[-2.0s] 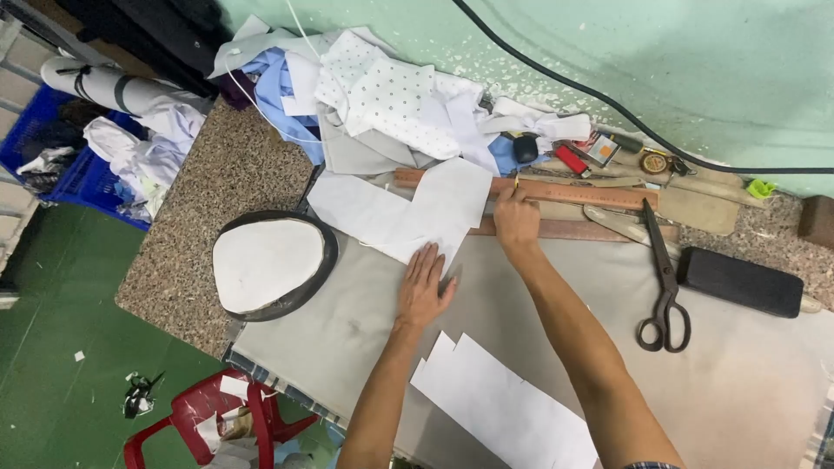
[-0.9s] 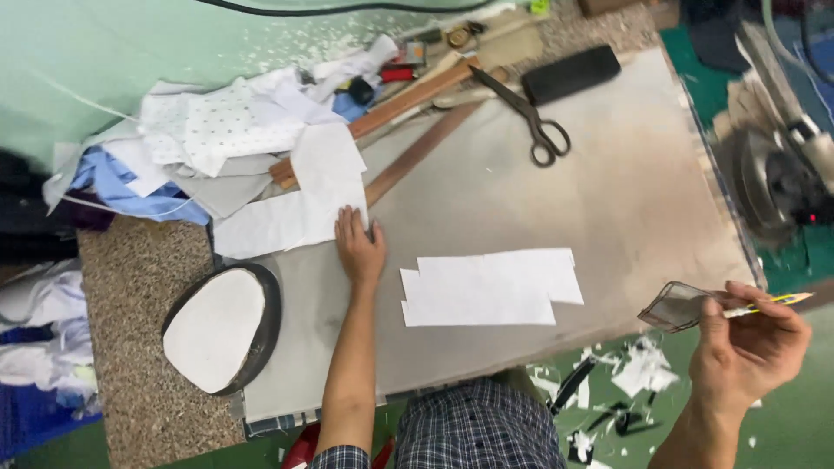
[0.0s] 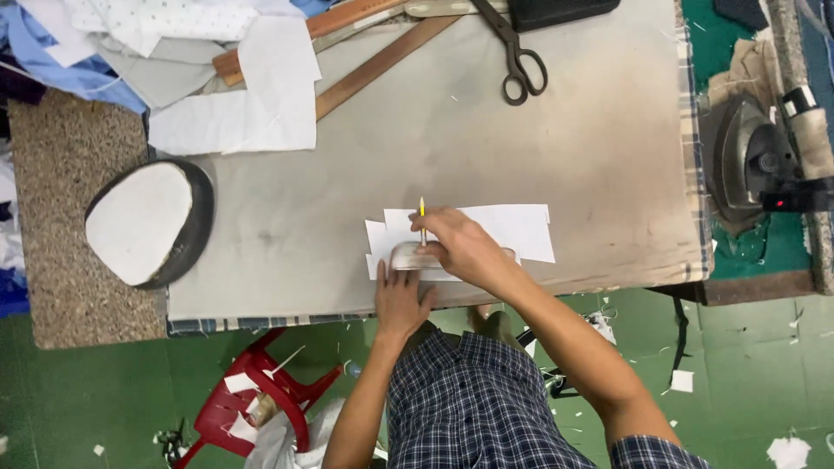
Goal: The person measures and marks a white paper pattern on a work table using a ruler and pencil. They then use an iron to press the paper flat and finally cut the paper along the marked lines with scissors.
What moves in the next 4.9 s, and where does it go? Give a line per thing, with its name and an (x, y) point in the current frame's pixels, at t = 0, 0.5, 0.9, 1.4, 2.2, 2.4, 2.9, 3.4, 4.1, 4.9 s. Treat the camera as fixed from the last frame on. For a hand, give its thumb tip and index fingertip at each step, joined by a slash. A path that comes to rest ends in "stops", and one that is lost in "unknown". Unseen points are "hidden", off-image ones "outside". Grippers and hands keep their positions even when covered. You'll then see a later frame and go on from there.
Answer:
yellow pencil: (422, 221) (517, 224) (523, 218) (526, 219) (536, 216) (536, 216) (537, 204) (527, 202) (536, 211) (527, 230)
clear plastic ruler with red label: (450, 257) (437, 243) (434, 241) (446, 259) (450, 260) (449, 252) stops
left hand: (439, 287)/(419, 258) (411, 285)/(397, 249) (474, 291)/(462, 254) (497, 301)/(476, 259) (505, 306)/(479, 264) (503, 299)/(478, 256) (500, 294)/(478, 251) (502, 289)/(483, 251) (508, 291)/(492, 253) (509, 291)/(496, 254)
right hand: (420, 248)/(415, 227) (502, 241)/(510, 221) (527, 228)/(516, 214) (522, 226)/(517, 219) (520, 234)/(527, 216) (520, 235)/(527, 216) (520, 233)/(527, 210) (508, 228)/(517, 202) (520, 234)/(526, 210) (529, 243)/(523, 231)

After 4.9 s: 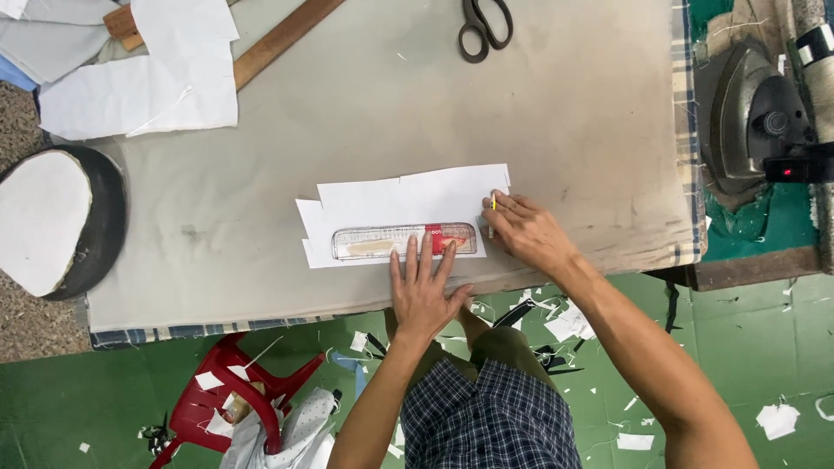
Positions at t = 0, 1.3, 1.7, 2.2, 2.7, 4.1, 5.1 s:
yellow pencil: (493, 212) (484, 205) (490, 202) (488, 203) (490, 205) (379, 205) (381, 215)
left hand: (472, 285)/(456, 243) (455, 280)/(427, 242) (466, 283)/(443, 244) (465, 281)/(443, 243) (465, 283)/(443, 245) (455, 284)/(444, 244) (458, 281)/(446, 245)
right hand: (496, 227)/(487, 215) (467, 237)/(472, 206) (491, 226)/(483, 200) (488, 224)/(479, 199) (489, 226)/(480, 204) (382, 206)/(378, 202) (384, 217)/(380, 211)

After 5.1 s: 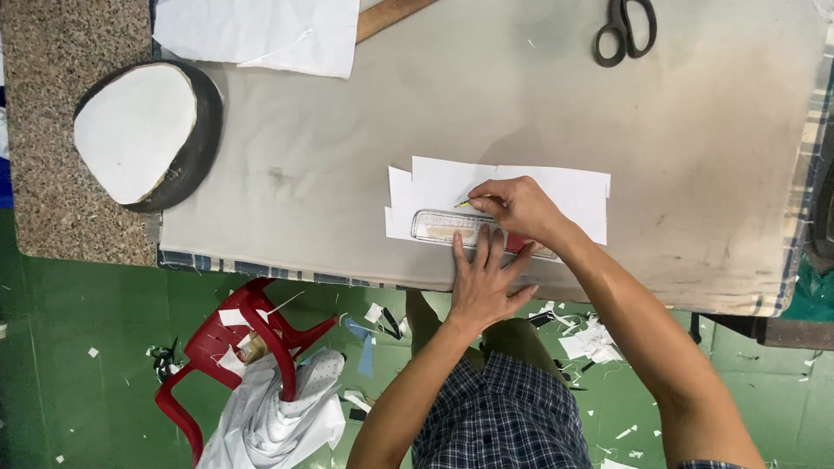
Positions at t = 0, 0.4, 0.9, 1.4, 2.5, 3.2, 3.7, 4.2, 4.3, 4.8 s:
yellow pencil: (472, 201) (456, 208) hidden hidden hidden (611, 206) (560, 183) stops
left hand: (533, 283)/(533, 245) (538, 284)/(530, 252) (536, 280)/(535, 250) (543, 285)/(548, 251) (495, 233)/(539, 242) (498, 234)/(537, 240) (484, 247)/(502, 228) (476, 265)/(461, 229) stops
right hand: (475, 203)/(471, 196) (468, 212)/(459, 209) (566, 217)/(560, 234) (563, 219)/(557, 234) (447, 266)/(443, 257) (580, 241)/(605, 213) (545, 234)/(560, 191) stops

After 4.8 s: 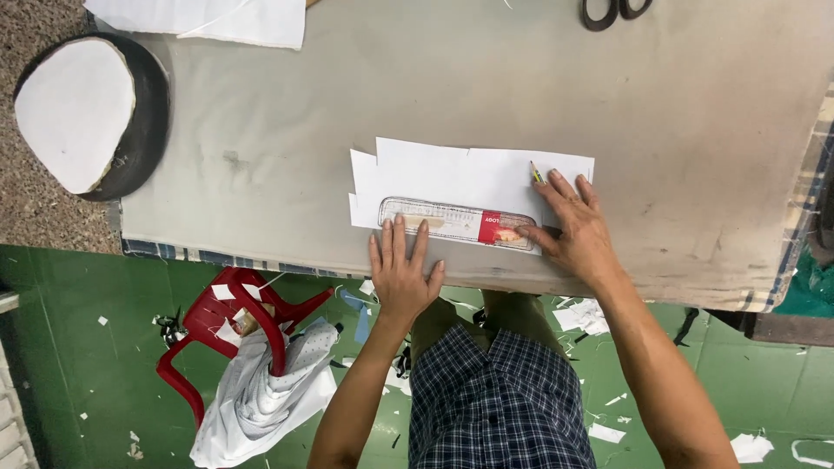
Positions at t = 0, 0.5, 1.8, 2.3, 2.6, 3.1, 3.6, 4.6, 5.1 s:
yellow pencil: (537, 173) (536, 175) (393, 246) (461, 254) (503, 259) (575, 267) (591, 205) (534, 163) (535, 163)
left hand: (441, 261)/(427, 223) (441, 243)/(458, 229) (467, 227)/(504, 234) (465, 224)/(503, 235) (464, 224)/(500, 235) (471, 234)/(511, 238) (445, 269)/(446, 243) (455, 265)/(438, 224) (455, 265)/(435, 224)
right hand: (519, 230)/(535, 186) (520, 230)/(536, 185) (392, 249)/(394, 242) (390, 241)/(391, 235) (548, 260)/(553, 252) (571, 279)/(577, 272) (572, 243)/(580, 217) (514, 225)/(525, 174) (513, 226)/(527, 174)

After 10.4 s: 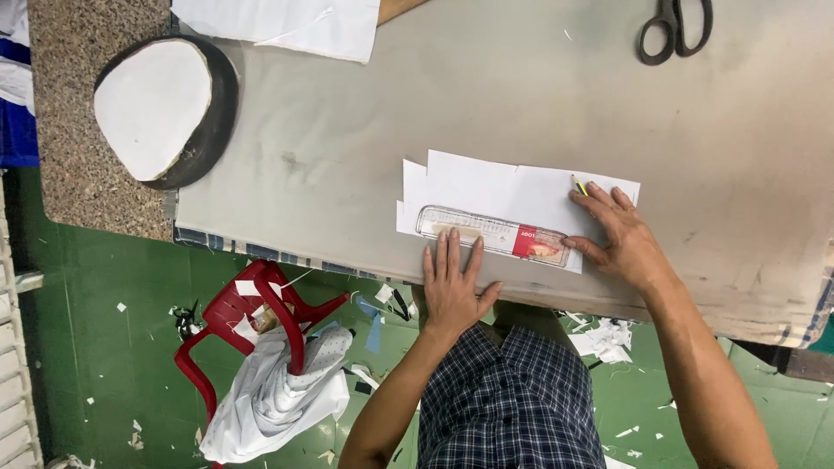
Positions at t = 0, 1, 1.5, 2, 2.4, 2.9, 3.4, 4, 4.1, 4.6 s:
yellow pencil: (580, 186) (576, 185) (577, 185) (606, 230) (590, 247) (585, 248) (595, 259) (598, 256) (600, 256) (581, 277)
left hand: (502, 282)/(482, 239) (500, 278)/(487, 239) (501, 279)/(488, 240) (500, 283)/(490, 242) (553, 297)/(549, 252) (552, 292)/(553, 250) stops
right hand: (568, 242)/(572, 198) (561, 242)/(570, 197) (561, 243)/(572, 197) (602, 237)/(595, 225) (608, 248)/(594, 239) (601, 250)/(587, 242) (584, 275)/(575, 265) (583, 273)/(577, 264) (585, 273)/(577, 263) (577, 285)/(579, 273)

